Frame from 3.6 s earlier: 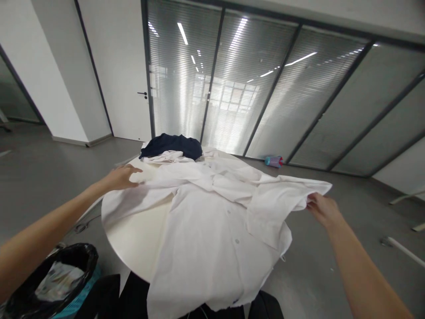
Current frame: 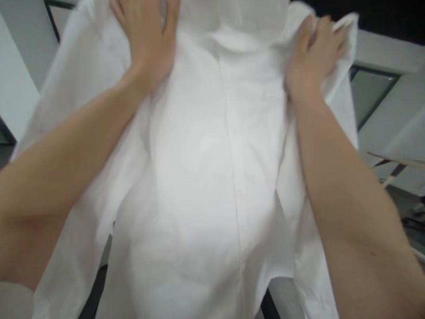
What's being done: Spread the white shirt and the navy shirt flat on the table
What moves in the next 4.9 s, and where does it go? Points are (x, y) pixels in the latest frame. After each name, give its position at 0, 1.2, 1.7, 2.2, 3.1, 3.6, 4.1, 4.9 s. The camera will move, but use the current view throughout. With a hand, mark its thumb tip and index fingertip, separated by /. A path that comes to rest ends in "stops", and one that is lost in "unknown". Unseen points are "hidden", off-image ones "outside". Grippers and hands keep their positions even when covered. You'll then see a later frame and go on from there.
white long-sleeved shirt: (209, 168) (197, 209) (195, 205) (198, 208) (198, 204) (194, 198) (187, 200) (189, 202)
left hand: (176, 21)/outside (183, 159)/(184, 159) (178, 152)/(181, 149) (197, 168)/(195, 166) (187, 157)/(190, 155) (157, 171)/(160, 172) unknown
right hand: (315, 11)/(322, 18) (207, 161)/(208, 160) (204, 153)/(206, 154) (206, 159)/(209, 159) unknown

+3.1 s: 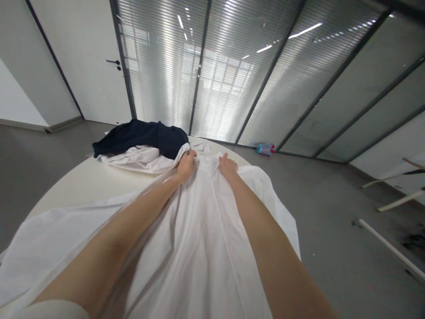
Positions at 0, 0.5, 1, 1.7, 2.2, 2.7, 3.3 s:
white long-sleeved shirt: (203, 239) (199, 241) (192, 257) (194, 252) stops
left hand: (192, 160)/(196, 155) (136, 196)/(143, 194) unknown

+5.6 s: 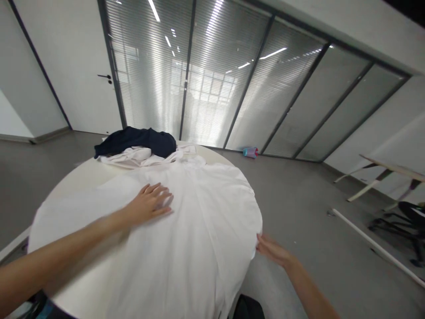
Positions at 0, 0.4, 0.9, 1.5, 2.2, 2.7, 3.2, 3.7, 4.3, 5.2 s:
white long-sleeved shirt: (186, 235) (185, 238) (183, 234) (169, 249) stops
navy button-up shirt: (137, 141) (137, 141) (137, 141) (137, 141) (156, 170) (173, 196) (173, 199) (172, 203) (178, 194) (166, 200)
left hand: (170, 211)/(173, 199) (167, 219)/(172, 205) outside/(189, 286) (132, 156)/(130, 149) (136, 164)/(137, 158) (148, 155)/(149, 157) (167, 185)/(174, 182) (166, 187)/(169, 190) (155, 172)/(157, 170) (137, 158)/(137, 157)

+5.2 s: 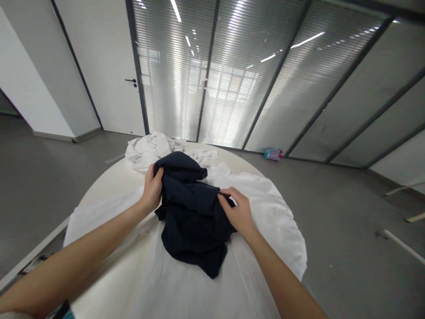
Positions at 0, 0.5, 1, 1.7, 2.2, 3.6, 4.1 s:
navy button-up shirt: (191, 214) (190, 215) (184, 213) (180, 219) (193, 225) (193, 215) (193, 211)
left hand: (164, 167)/(163, 165) (153, 159)/(152, 161) (128, 152)/(97, 145) (166, 168)/(165, 170) (192, 210)/(206, 205) unknown
right hand: (219, 195)/(216, 197) (218, 193)/(212, 192) (200, 219)/(193, 216) (200, 228)/(195, 225) (210, 206)/(220, 178) (243, 182)/(245, 176) (233, 198)/(234, 180)

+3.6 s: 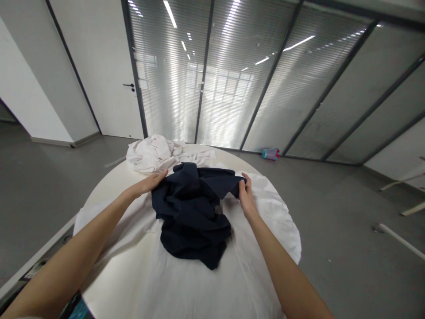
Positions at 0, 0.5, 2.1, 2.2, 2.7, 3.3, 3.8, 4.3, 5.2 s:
navy button-up shirt: (194, 211) (194, 207) (215, 205) (217, 206) (222, 213) (222, 220) (232, 227) (234, 212) (231, 222)
right hand: (240, 179)/(241, 174) (230, 194)/(232, 177) unknown

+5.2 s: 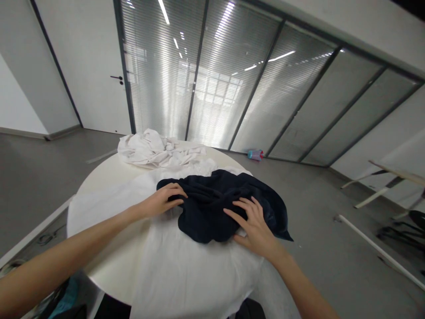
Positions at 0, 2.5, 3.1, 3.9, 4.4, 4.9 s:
navy button-up shirt: (219, 204) (225, 213) (201, 243) (196, 221) (195, 222) (200, 228)

